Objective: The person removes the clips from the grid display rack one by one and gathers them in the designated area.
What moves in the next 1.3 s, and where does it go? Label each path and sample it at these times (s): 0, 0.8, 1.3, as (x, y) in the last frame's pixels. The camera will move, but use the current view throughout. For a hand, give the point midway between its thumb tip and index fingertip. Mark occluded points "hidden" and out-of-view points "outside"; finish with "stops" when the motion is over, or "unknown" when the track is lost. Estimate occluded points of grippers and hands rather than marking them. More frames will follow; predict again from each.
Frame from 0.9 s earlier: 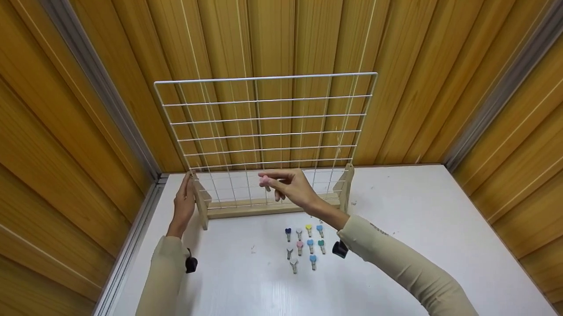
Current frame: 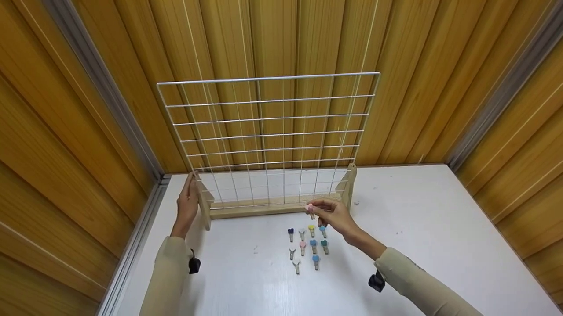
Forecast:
pink-topped wooden clip: (311, 210) (329, 238) (332, 260)
right hand: (313, 210) (330, 238) (334, 259)

